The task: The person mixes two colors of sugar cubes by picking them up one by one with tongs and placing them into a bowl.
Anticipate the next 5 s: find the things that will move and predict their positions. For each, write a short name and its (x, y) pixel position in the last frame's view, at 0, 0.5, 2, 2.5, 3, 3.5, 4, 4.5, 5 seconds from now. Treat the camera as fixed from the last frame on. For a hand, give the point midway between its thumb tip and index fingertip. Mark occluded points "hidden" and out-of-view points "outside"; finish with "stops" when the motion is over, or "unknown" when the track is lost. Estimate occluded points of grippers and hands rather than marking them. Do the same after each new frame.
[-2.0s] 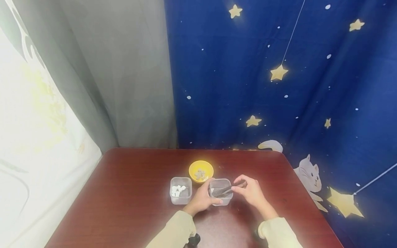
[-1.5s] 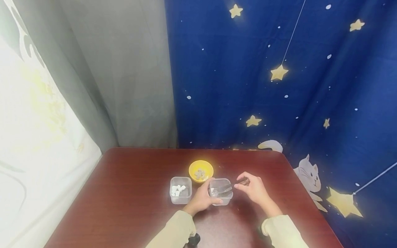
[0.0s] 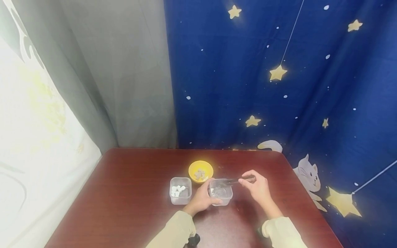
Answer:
metal tongs: (235, 181) (236, 176) (228, 161) (229, 162) (233, 173) (235, 177) (234, 185) (233, 190) (231, 188)
brown sugar cube: (216, 185) (216, 176) (208, 159) hidden hidden hidden hidden hidden hidden
right hand: (238, 179) (241, 175) (234, 161) (233, 162) (238, 172) (240, 177) (239, 182) (236, 186) (233, 185)

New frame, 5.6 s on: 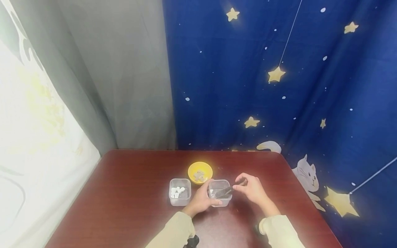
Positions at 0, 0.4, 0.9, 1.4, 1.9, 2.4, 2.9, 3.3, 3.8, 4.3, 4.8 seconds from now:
metal tongs: (230, 189) (230, 187) (233, 183) (236, 180) (235, 173) (233, 166) (231, 161) (231, 161) (232, 167) (231, 170) (228, 172)
brown sugar cube: hidden hidden hidden (218, 180) (216, 174) (213, 164) (210, 158) (210, 158) (211, 164) (210, 168) (208, 169)
left hand: (215, 191) (215, 191) (215, 191) (214, 191) (215, 191) (214, 191) (214, 191) (214, 191) (213, 189) (210, 191) (207, 195)
right hand: (232, 186) (233, 185) (236, 182) (240, 178) (241, 173) (239, 166) (237, 161) (238, 161) (238, 167) (236, 170) (234, 172)

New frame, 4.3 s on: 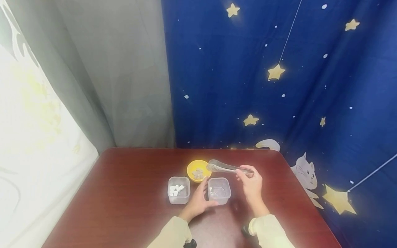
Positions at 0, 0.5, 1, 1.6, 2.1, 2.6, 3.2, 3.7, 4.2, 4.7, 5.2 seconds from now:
metal tongs: (230, 169) (228, 170) (226, 171) (222, 173) (218, 174) (212, 176) (204, 178) (196, 181) (191, 184) stops
left hand: (209, 190) (206, 194) (205, 201) (198, 208) (187, 207) (179, 209) (169, 203) (166, 195) (168, 191) (170, 188) (173, 187)
right hand: (235, 169) (233, 170) (232, 170) (227, 173) (223, 174) (217, 175) (210, 176) (201, 179) (193, 181) (189, 182) (189, 182)

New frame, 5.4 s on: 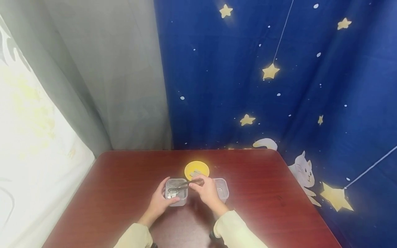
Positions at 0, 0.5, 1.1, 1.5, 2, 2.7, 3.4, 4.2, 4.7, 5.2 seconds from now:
metal tongs: (185, 185) (186, 184) (192, 178) (195, 175) (199, 170) (205, 168) (197, 173) (186, 184) (185, 186) (184, 187)
white sugar cube: hidden hidden (174, 183) (175, 176) (180, 168) (188, 171) (196, 173) stops
right hand: (186, 183) (187, 183) (194, 177) (198, 175) (203, 170) (208, 169) (200, 173) (188, 182) (186, 183) (184, 186)

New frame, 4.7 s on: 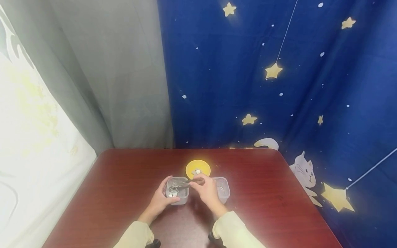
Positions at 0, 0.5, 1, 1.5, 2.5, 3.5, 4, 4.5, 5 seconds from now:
metal tongs: (186, 185) (186, 186) (185, 185) (188, 184) (195, 169) (210, 156) (208, 160) (201, 172) (189, 183)
white sugar cube: hidden hidden hidden hidden (175, 167) (190, 152) (199, 172) stops
right hand: (187, 182) (185, 184) (185, 185) (189, 183) (198, 170) (213, 157) (210, 162) (202, 172) (190, 181)

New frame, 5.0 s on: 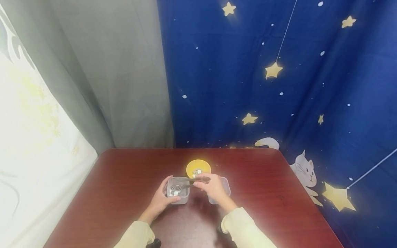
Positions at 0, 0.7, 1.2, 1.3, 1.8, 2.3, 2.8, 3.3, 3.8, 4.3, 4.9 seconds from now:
metal tongs: (190, 183) (186, 183) (185, 184) (185, 184) (185, 184) (185, 183) (187, 185) (187, 185) (189, 182) (196, 174) (205, 162)
white sugar cube: hidden hidden hidden hidden hidden hidden (172, 189) (172, 189) (172, 188) (175, 177) (182, 161)
right hand: (191, 181) (185, 183) (185, 184) (185, 184) (184, 183) (184, 182) (187, 184) (187, 186) (190, 181) (197, 174) (207, 163)

